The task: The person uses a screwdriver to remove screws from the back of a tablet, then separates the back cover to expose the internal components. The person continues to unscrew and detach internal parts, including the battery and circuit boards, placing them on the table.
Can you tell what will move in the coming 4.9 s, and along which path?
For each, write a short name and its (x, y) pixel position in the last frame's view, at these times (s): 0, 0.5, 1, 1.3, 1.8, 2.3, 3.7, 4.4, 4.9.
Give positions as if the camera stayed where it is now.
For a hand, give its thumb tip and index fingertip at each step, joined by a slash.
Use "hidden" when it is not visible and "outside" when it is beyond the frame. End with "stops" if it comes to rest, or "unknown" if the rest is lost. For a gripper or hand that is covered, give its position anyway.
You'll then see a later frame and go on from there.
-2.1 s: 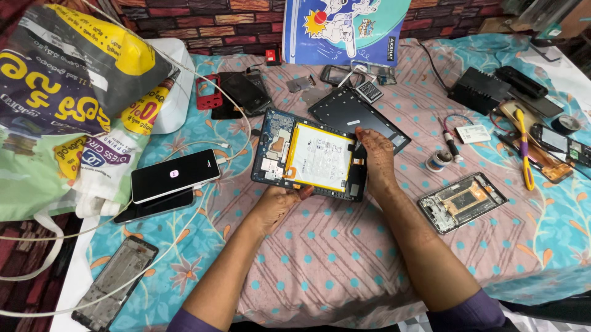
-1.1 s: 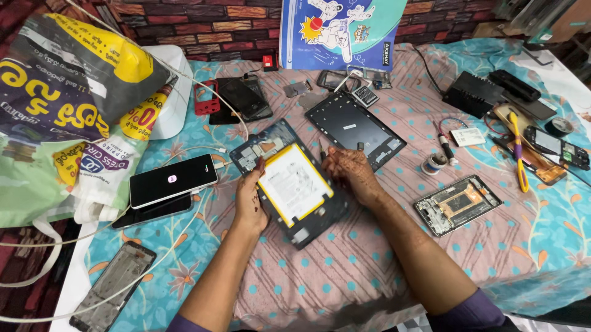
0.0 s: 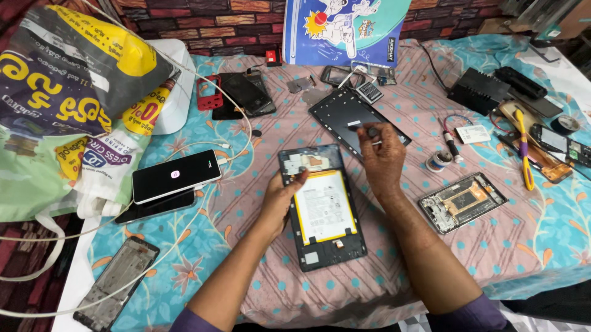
opened tablet with yellow-edged battery: (322, 206) (324, 211) (323, 212) (328, 218) (332, 229) stops
green and black screwdriver: (377, 142) (369, 147) (341, 149) (339, 149) (331, 150) (323, 153) (323, 150) (319, 151) (314, 156)
left hand: (304, 175)/(307, 169) (300, 172)/(292, 174) (313, 182)/(294, 145) (319, 205)/(296, 142) (320, 211)/(305, 158) (291, 175)/(290, 167) stops
right hand: (359, 132)/(363, 129) (356, 141)/(362, 141) (349, 142)/(361, 127) (333, 155)/(362, 124) (330, 155)/(346, 134) (322, 164)/(325, 136) (313, 163)/(329, 130) (319, 160)/(325, 134) (316, 164)/(315, 142)

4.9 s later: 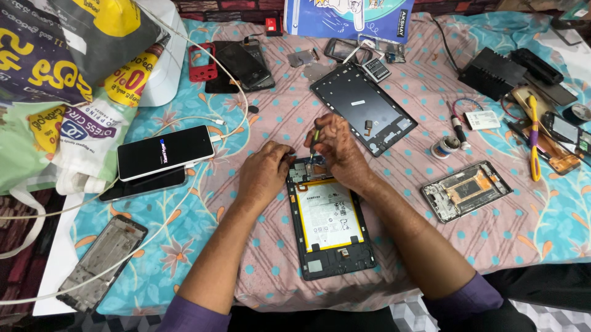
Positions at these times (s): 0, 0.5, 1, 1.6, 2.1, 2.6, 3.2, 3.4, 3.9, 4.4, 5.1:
green and black screwdriver: (315, 139) (312, 142) (312, 138) (320, 133) (321, 135) (323, 134) (323, 136) (325, 135) (326, 134) (331, 130) (326, 134)
left hand: (289, 162)/(290, 151) (288, 161)/(289, 150) (290, 160)/(291, 152) (291, 159)/(291, 151) (292, 158)/(291, 152) (292, 159)/(292, 151) (292, 157)/(292, 152) (291, 157)/(291, 151) (293, 157)/(295, 149) (294, 164)/(299, 152) (292, 166)/(305, 144)
right hand: (316, 147)/(317, 123) (299, 153)/(307, 130) (313, 152)/(313, 126) (314, 142)/(327, 116) (314, 143)/(328, 119) (319, 143)/(330, 114) (322, 145)/(329, 117) (321, 141)/(333, 116) (330, 146)/(340, 116) (337, 143)/(347, 113) (330, 144)/(337, 116)

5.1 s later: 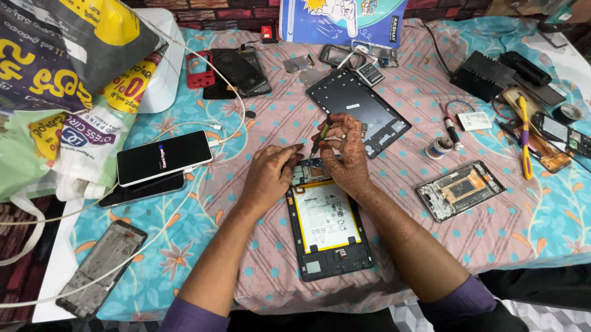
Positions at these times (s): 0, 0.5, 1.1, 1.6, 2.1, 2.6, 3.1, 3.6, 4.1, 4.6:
green and black screwdriver: (321, 136) (320, 137) (317, 141) (312, 148) (310, 144) (366, 108) (381, 109) (357, 121) (325, 129) (327, 132)
left hand: (289, 169)/(300, 147) (291, 168)/(300, 147) (273, 154)/(274, 143) (281, 159)/(282, 147) (281, 158)/(283, 148) (280, 159)/(282, 148) (280, 158)/(282, 147) (279, 154)/(279, 143) (286, 161)/(287, 151) (286, 163)/(288, 151)
right hand: (326, 146)/(332, 118) (326, 149)/(331, 120) (315, 165)/(306, 156) (310, 170)/(307, 162) (313, 169)/(309, 152) (363, 130)/(357, 121) (374, 129)/(366, 128) (346, 125)/(352, 92) (317, 140)/(338, 100) (318, 146)/(334, 107)

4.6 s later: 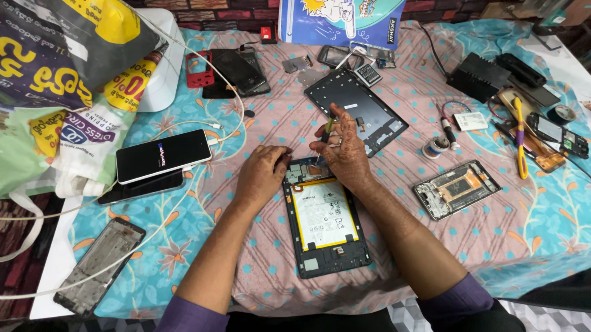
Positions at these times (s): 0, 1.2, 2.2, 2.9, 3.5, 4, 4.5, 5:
left hand: (287, 162)/(288, 151) (295, 172)/(291, 149) (291, 169)/(290, 150) stops
right hand: (318, 145)/(334, 107) (327, 144)/(329, 120) (336, 135)/(334, 116) (326, 143)/(335, 113) (325, 147)/(333, 118) stops

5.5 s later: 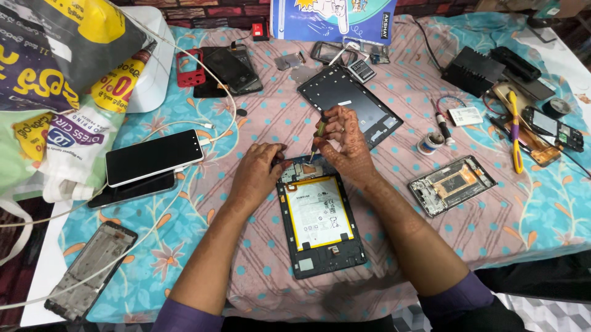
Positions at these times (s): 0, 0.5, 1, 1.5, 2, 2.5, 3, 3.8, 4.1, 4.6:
left hand: (281, 168)/(283, 149) (280, 160)/(276, 145) (249, 158)/(230, 146) (244, 154)/(215, 139) (240, 151)/(218, 141) (302, 177)/(296, 154) (293, 177)/(296, 157) (296, 175)/(295, 156) (294, 175)/(293, 157) (284, 167)/(285, 154)
right hand: (317, 143)/(327, 113) (319, 144)/(324, 115) (320, 141)/(325, 116) (321, 140)/(325, 114) (320, 139)/(325, 115) (311, 142)/(325, 117) (319, 139)/(326, 115) (323, 132)/(336, 104) (325, 132)/(316, 121) (312, 164)/(309, 158)

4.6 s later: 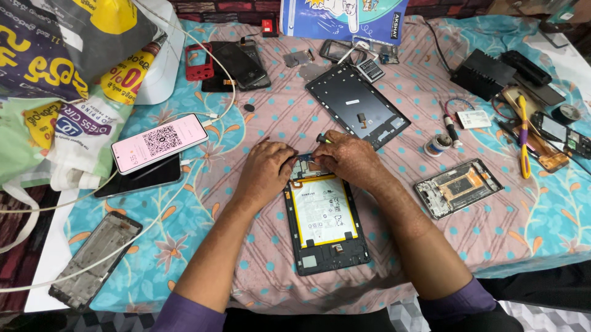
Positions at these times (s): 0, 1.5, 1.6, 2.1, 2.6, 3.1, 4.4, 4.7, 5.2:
green and black screwdriver: (326, 141) (389, 96) (405, 94) (355, 113) (346, 120) (343, 121) (332, 124) (336, 123) (340, 122)
left hand: (291, 164)/(292, 151) (297, 168)/(297, 152) (301, 171)/(301, 151) (305, 175)/(302, 153) (305, 177)/(300, 154) stops
right hand: (320, 162)/(316, 156) (376, 115)/(372, 96) (382, 112)/(388, 76) (338, 123)/(366, 82) (333, 128)/(354, 93) (332, 128)/(356, 96) (334, 129)/(341, 101) (329, 133)/(343, 103) (333, 128)/(348, 100)

